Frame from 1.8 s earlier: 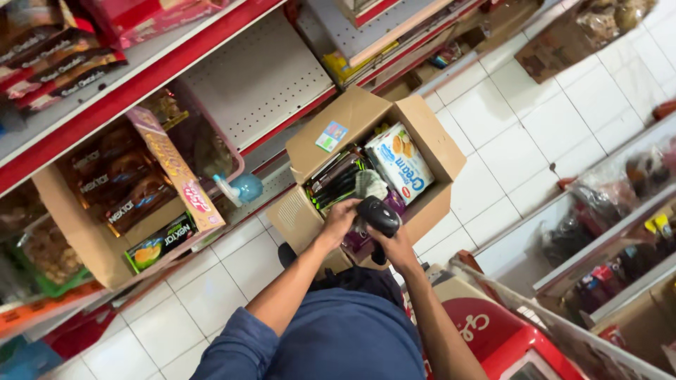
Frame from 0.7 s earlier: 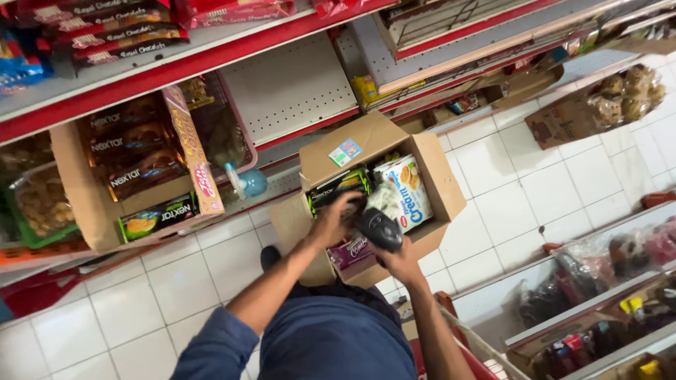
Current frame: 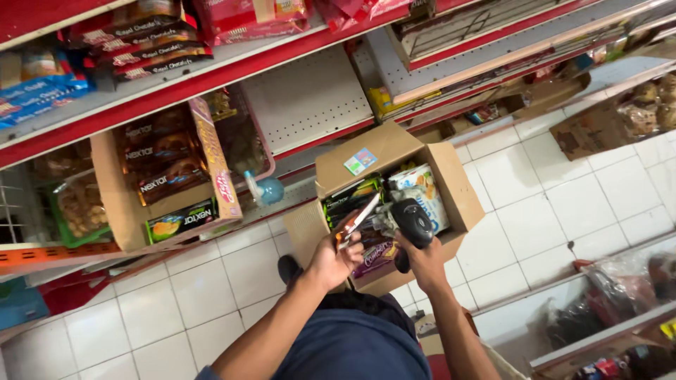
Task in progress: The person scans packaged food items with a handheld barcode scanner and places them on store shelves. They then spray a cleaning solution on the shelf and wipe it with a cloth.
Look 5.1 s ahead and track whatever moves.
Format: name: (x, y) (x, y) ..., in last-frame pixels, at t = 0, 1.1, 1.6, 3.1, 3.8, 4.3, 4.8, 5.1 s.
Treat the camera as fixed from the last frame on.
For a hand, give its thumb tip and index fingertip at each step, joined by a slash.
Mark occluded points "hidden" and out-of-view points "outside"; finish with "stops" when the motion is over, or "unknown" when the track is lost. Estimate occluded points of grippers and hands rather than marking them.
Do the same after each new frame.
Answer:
black handheld barcode scanner: (412, 225) (259, 245) (184, 287) (216, 231) (227, 234) (219, 239) (227, 240) (234, 238)
brown Nextar snack pack: (357, 221) (185, 239) (148, 241) (177, 239) (203, 197) (240, 164) stops
left hand: (344, 229)/(354, 215) (142, 259)/(170, 231) (105, 264)/(135, 233) (150, 240)/(149, 229) (190, 212)/(200, 210) (194, 208)/(207, 207) (196, 214)/(209, 210) (182, 235)/(191, 227)
right hand: (397, 236)/(397, 234) (241, 270)/(250, 260) (167, 315)/(182, 304) (196, 241)/(204, 225) (208, 242)/(213, 235) (200, 248)/(207, 236) (206, 249)/(213, 240) (217, 250)/(217, 242)

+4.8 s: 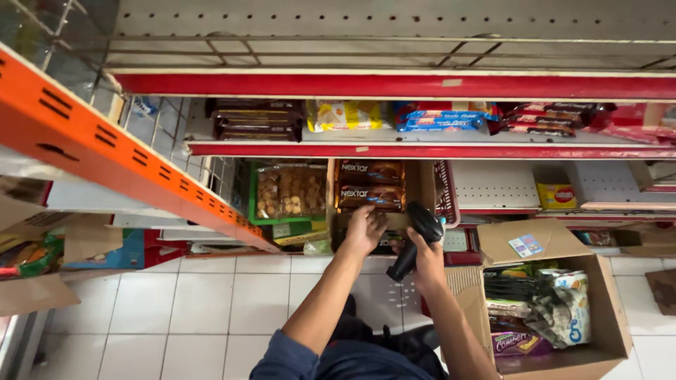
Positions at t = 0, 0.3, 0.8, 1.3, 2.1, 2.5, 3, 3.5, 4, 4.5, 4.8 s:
black handheld barcode scanner: (421, 229) (437, 228) (484, 295) (513, 291) (559, 282) (556, 246) (560, 290) stops
green checked cloth: (548, 313) (548, 313) (548, 313) (548, 313) outside outside outside (637, 260) (655, 256) (633, 263) outside
left hand: (370, 205)/(377, 205) (379, 216)/(385, 211) (472, 277)/(470, 277) (504, 283)/(508, 274) (541, 257)/(549, 261) (507, 267)/(511, 261) (495, 277)/(499, 265) (501, 280)/(501, 271) (500, 268)/(505, 258) (515, 271)/(526, 250) (539, 263)/(534, 246)
right hand: (410, 231)/(409, 226) (429, 233)/(421, 228) (489, 288)/(478, 288) (514, 291)/(510, 292) (557, 282)/(558, 285) (556, 255)/(573, 253) (537, 277)/(538, 276) (535, 266)/(541, 263) (569, 282)/(559, 277) (575, 291)/(570, 284) (608, 284)/(617, 286)

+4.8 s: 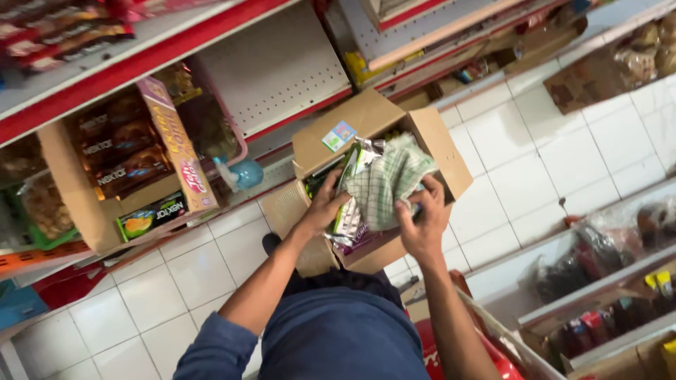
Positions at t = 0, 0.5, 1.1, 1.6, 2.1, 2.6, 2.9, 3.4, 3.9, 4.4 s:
black handheld barcode scanner: (418, 198) (418, 198) (418, 198) (418, 198) (418, 198) (405, 185) (397, 176) (368, 195) (354, 214) (343, 229)
green checked cloth: (389, 182) (335, 226) (259, 251) (266, 253) (338, 223) (334, 216) stops
green and white Lemonia biscuit pack: (353, 195) (331, 196) (284, 213) (259, 211) (290, 197) (348, 202) (350, 197) (320, 209) (307, 229) (306, 233)
left hand: (351, 195)/(350, 172) (324, 210)/(323, 176) (266, 211)/(289, 209) (255, 213)/(268, 195) (274, 199)/(293, 189) (345, 206)/(351, 197) (354, 204)/(350, 191) (307, 209)/(318, 199) (311, 227)/(296, 216) (314, 237)/(296, 219)
right hand: (401, 205)/(410, 205) (327, 234)/(333, 200) (273, 256)/(286, 223) (276, 263)/(286, 228) (344, 243)/(332, 217) (393, 166)/(406, 138) (403, 176)/(404, 155) (386, 184)/(376, 150) (351, 223)/(344, 216) (346, 250)/(353, 240)

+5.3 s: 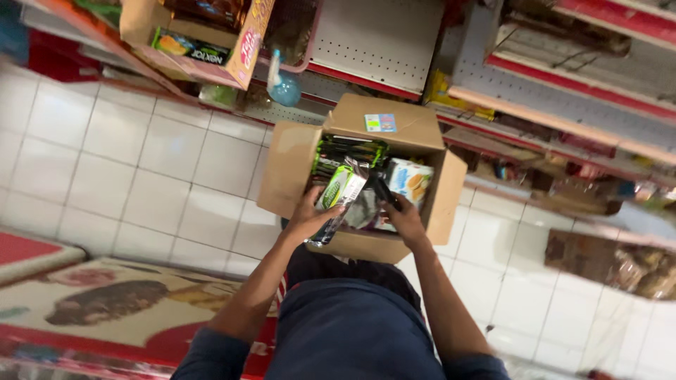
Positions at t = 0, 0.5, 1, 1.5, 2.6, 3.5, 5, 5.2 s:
black handheld barcode scanner: (384, 192) (391, 198) (396, 204) stops
green and white Lemonia biscuit pack: (338, 197) (446, 190) (622, 165) outside hidden hidden hidden hidden
blue spray bottle: (282, 87) (282, 87) (282, 87) (282, 87) (282, 87) (282, 87) (256, 119) (255, 123)
olive-brown cleaning rag: (276, 33) (276, 33) (276, 33) (276, 33) (276, 33) (276, 33) (262, 83) (262, 72)
left hand: (342, 208)/(332, 189) (442, 205)/(468, 198) (569, 168)/(550, 115) unknown
right hand: (383, 203)/(385, 196) (484, 200)/(477, 187) (656, 198)/outside outside unknown

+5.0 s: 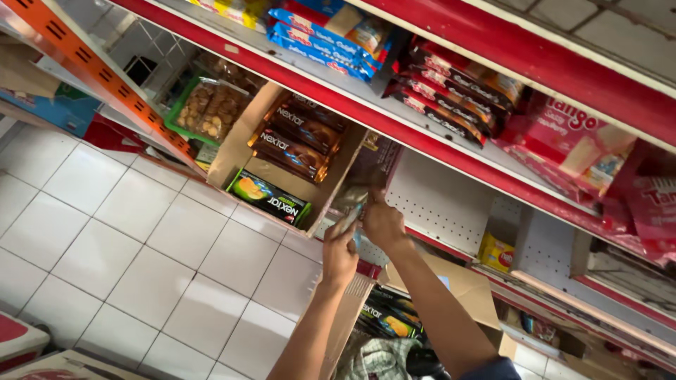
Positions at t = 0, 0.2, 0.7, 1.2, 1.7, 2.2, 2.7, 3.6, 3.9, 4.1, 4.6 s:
blue spray bottle: (349, 227) (366, 240) (472, 352) outside outside (555, 377) outside outside outside outside outside
olive-brown cleaning rag: (357, 192) (386, 195) (470, 296) outside outside outside outside outside outside outside outside
left hand: (347, 242)/(356, 220) (353, 246)/(362, 228) (413, 313)/(421, 299) (486, 365)/(477, 343) (516, 367)/(505, 345) (503, 335)/(494, 328) (514, 339)/(499, 333) outside outside outside (526, 365)/(502, 355)
right hand: (368, 216)/(371, 197) (389, 225)/(389, 209) (466, 309)/(470, 301) (530, 373)/(530, 362) outside outside outside outside outside outside outside/(558, 364)

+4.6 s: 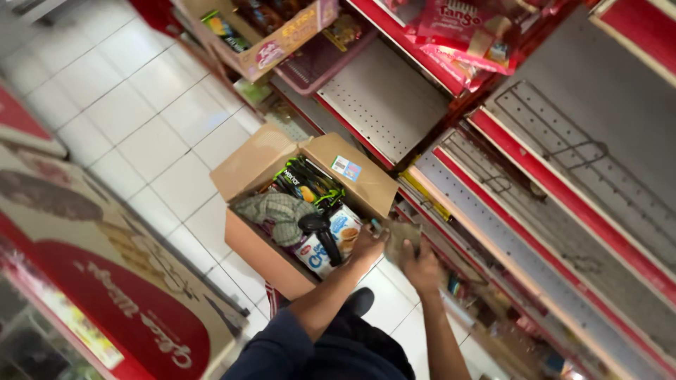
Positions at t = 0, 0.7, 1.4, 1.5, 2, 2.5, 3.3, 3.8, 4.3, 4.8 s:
blue spray bottle: (377, 230) (407, 258) outside outside outside outside outside outside outside outside
olive-brown cleaning rag: (402, 242) (440, 234) (499, 266) (540, 268) outside outside outside outside hidden outside
left hand: (390, 228)/(377, 224) (376, 223)/(378, 211) (471, 284)/(470, 232) (495, 284)/(494, 224) outside outside outside outside outside outside
right hand: (405, 242)/(420, 232) (445, 228)/(443, 222) (497, 261)/(504, 246) (549, 267)/(561, 251) outside outside outside outside unknown

